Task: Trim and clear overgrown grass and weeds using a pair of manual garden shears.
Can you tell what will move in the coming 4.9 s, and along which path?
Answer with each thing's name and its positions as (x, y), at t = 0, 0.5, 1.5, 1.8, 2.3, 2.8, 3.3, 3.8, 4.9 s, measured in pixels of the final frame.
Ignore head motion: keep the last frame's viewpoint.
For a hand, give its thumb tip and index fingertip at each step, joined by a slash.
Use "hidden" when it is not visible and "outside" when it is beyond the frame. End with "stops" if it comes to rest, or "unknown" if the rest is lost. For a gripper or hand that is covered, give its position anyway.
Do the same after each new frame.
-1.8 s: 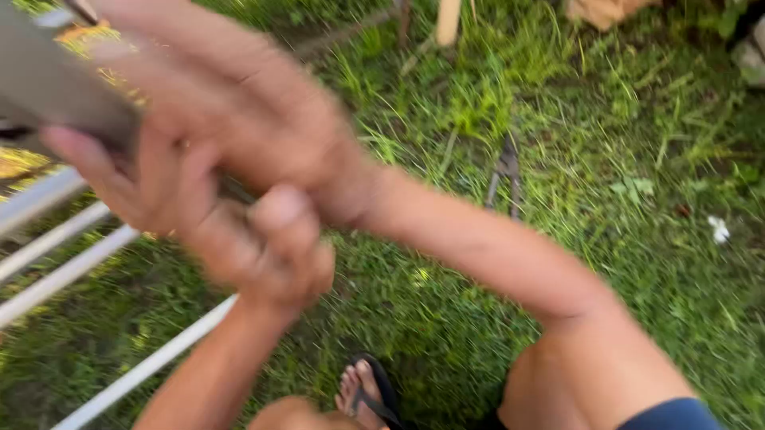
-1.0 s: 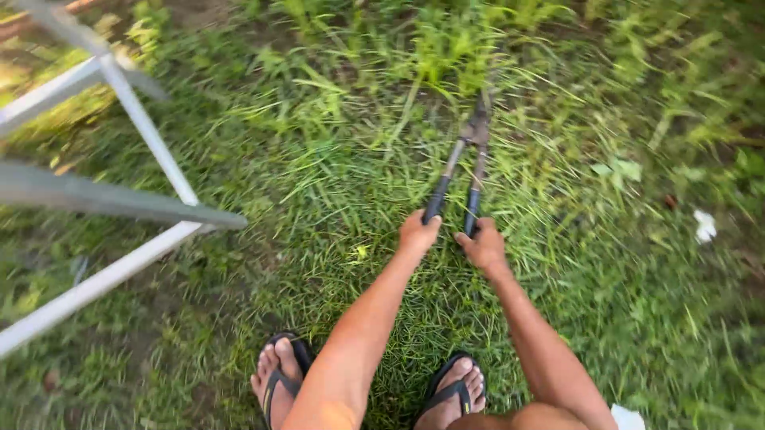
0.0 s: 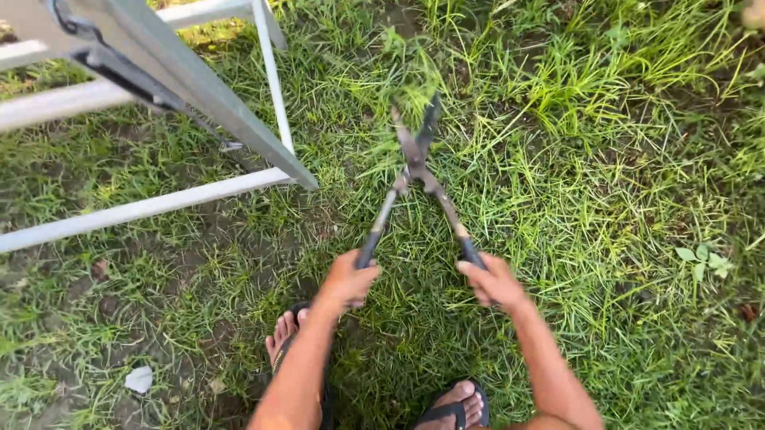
garden shears with black grips: (417, 179) (412, 149) (332, 119) (328, 124) (327, 118) (343, 108) (344, 80) (315, 76) (348, 157)
left hand: (379, 271)/(373, 266) (391, 229)/(380, 241) (349, 193)/(345, 209) (321, 217)/(318, 230) (315, 202)/(309, 216) (326, 195)/(314, 209) (347, 164)/(338, 177) (333, 158)/(329, 172) (359, 255)/(354, 265)
right hand: (460, 268)/(470, 273) (445, 237)/(458, 243) (378, 200)/(392, 205) (405, 199)/(421, 199) (394, 196)/(408, 196) (405, 192)/(420, 193) (397, 166)/(411, 171) (367, 159)/(380, 161) (411, 243)/(425, 242)

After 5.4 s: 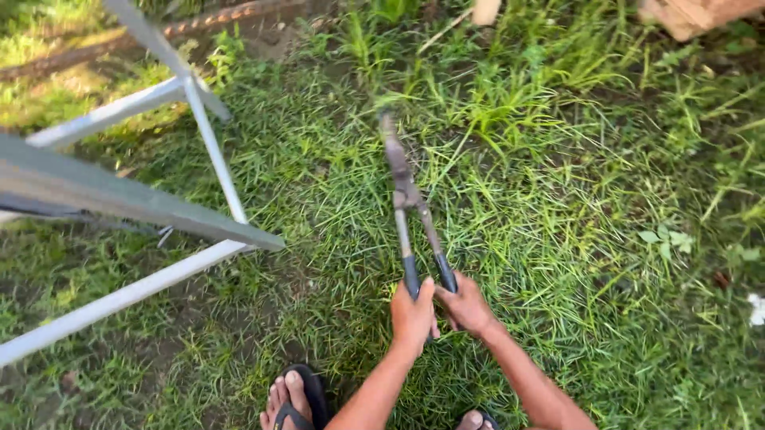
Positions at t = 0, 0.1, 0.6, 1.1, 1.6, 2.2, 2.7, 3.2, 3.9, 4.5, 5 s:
garden shears with black grips: (408, 201) (418, 197) (444, 203) (470, 201) (497, 198) (482, 197) (483, 212) (508, 213) (490, 161) (479, 162) (465, 147)
left hand: (430, 279)/(422, 291) (427, 292)/(417, 304) (434, 297)/(424, 307) (434, 294)/(421, 298) (458, 289)/(446, 294) (435, 270)/(418, 277) (432, 287)/(419, 289) (459, 287)/(447, 287) (492, 253)/(483, 259) (477, 255)/(463, 258) (460, 217)/(454, 226)
right hand: (434, 283)/(442, 288) (446, 292)/(460, 293) (472, 299)/(486, 302) (498, 303)/(506, 306) (517, 301)/(528, 306) (512, 289)/(526, 295) (507, 308)/(521, 316) (526, 310)/(533, 315) (496, 257)/(505, 264) (496, 254)/(500, 254) (467, 226)/(476, 230)

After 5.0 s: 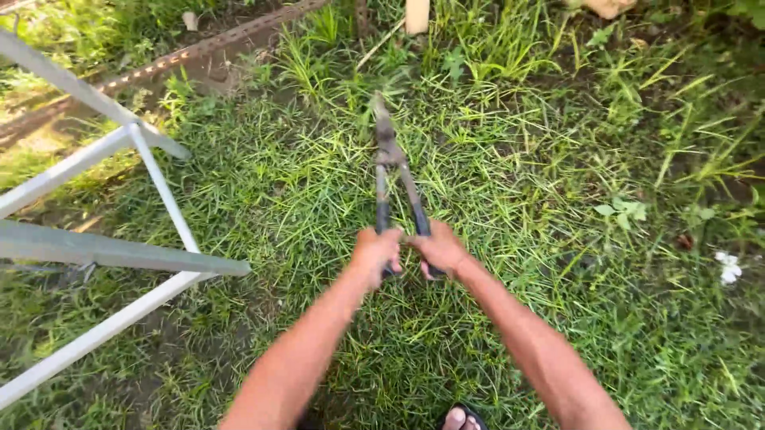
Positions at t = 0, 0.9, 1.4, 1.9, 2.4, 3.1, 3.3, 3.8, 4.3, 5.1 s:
garden shears with black grips: (392, 165) (287, 126) (303, 151) (321, 158) (328, 142) (310, 145) (299, 153) (283, 135) (273, 117) (248, 127)
left hand: (400, 230)/(396, 240) (252, 217)/(237, 221) (274, 222)/(269, 232) (280, 229)/(277, 243) (306, 222)/(305, 233) (291, 221)/(285, 236) (290, 223)/(289, 238) (292, 209)/(293, 224) (279, 186)/(281, 202) (268, 182)/(272, 197)
right hand: (405, 238)/(415, 241) (376, 196)/(393, 193) (342, 230)/(355, 234) (361, 237)/(374, 246) (354, 228)/(367, 233) (357, 217)/(368, 220) (332, 228)/(349, 231) (323, 212)/(337, 215) (313, 193)/(325, 193) (286, 194)/(298, 198)

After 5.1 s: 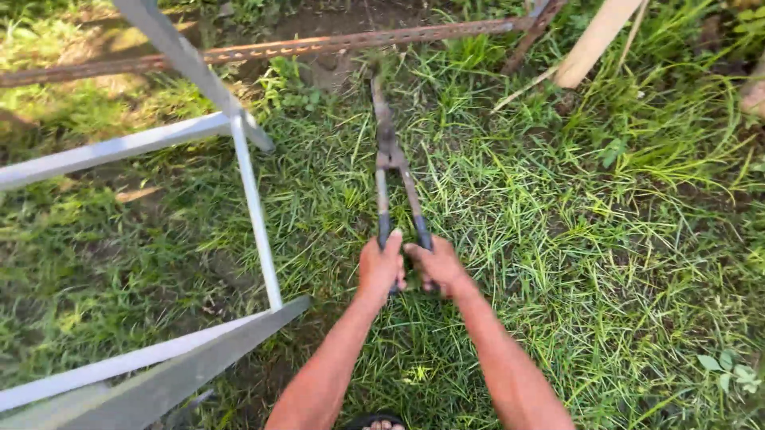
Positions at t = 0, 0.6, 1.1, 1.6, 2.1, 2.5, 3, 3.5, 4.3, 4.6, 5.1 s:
garden shears with black grips: (391, 162) (340, 196) (466, 148) (476, 160) (478, 140) (477, 157) (461, 137) (460, 153) (526, 206) (515, 207) (509, 193)
left hand: (398, 233)/(395, 250) (364, 277)/(370, 290) (435, 208)/(423, 226) (431, 223)/(416, 239) (438, 196)/(424, 212) (440, 233)/(433, 247) (438, 224)/(431, 240) (455, 242)/(454, 254) (485, 269)/(476, 277) (464, 287)/(454, 300) (466, 273)/(456, 289)
right hand: (408, 247)/(418, 254) (378, 286)/(389, 289) (472, 236)/(484, 244) (497, 248)/(510, 260) (494, 225)/(509, 237) (501, 253)/(515, 260) (483, 235)/(496, 242) (469, 255)/(480, 260) (517, 293)/(527, 302) (535, 312)/(545, 317) (522, 299)/(532, 303)

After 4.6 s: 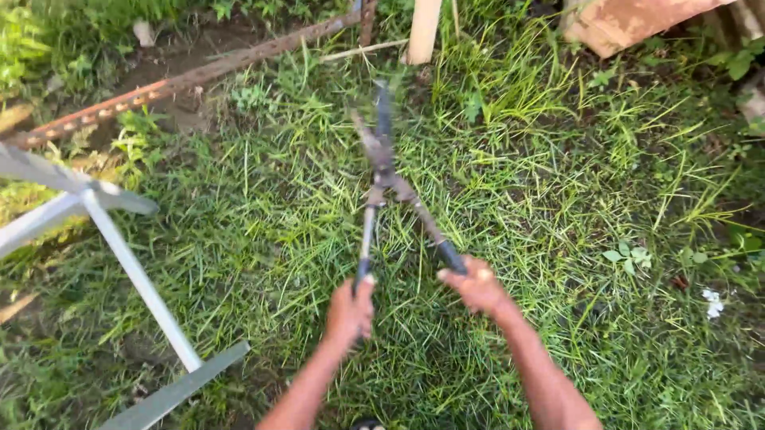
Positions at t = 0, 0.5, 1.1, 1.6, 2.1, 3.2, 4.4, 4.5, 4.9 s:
garden shears with black grips: (388, 189) (380, 178) (440, 215) (448, 215) (442, 196) (436, 181) (503, 211) (517, 215) (503, 203)
left hand: (371, 279)/(368, 294) (367, 265)/(366, 283) (399, 277)/(389, 291) (413, 281)/(405, 295) (405, 255)/(396, 270) (426, 257)/(425, 278) (450, 276)/(444, 287) (464, 260)/(453, 272) (447, 266)/(445, 274)
right hand: (441, 274)/(452, 275) (430, 268)/(440, 267) (462, 300)/(477, 309) (469, 305)/(481, 311) (458, 287)/(469, 290) (439, 273)/(449, 282) (512, 308)/(526, 317) (527, 308)/(540, 317) (524, 297)/(539, 303)

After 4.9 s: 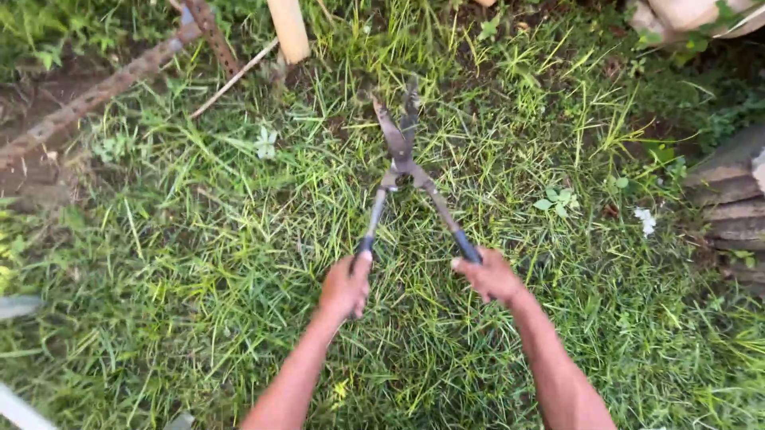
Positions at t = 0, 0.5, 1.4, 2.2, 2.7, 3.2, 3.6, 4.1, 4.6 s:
garden shears with black grips: (404, 178) (377, 165) (342, 151) (342, 124) (357, 130) (379, 134) (404, 156) (423, 155) (384, 199)
left hand: (367, 259)/(370, 266) (344, 247)/(342, 265) (315, 250)/(313, 246) (340, 191)/(344, 212) (356, 196)/(354, 218) (370, 193)/(370, 215) (383, 221)/(378, 240) (409, 210)/(405, 228) (378, 266)/(381, 284)
right hand: (453, 264)/(469, 265) (432, 247)/(449, 250) (390, 239)/(405, 245) (360, 209)/(373, 215) (372, 217)/(385, 221) (392, 225)/(403, 231) (416, 244)/(426, 249) (428, 234)/(434, 239) (404, 281)/(415, 288)

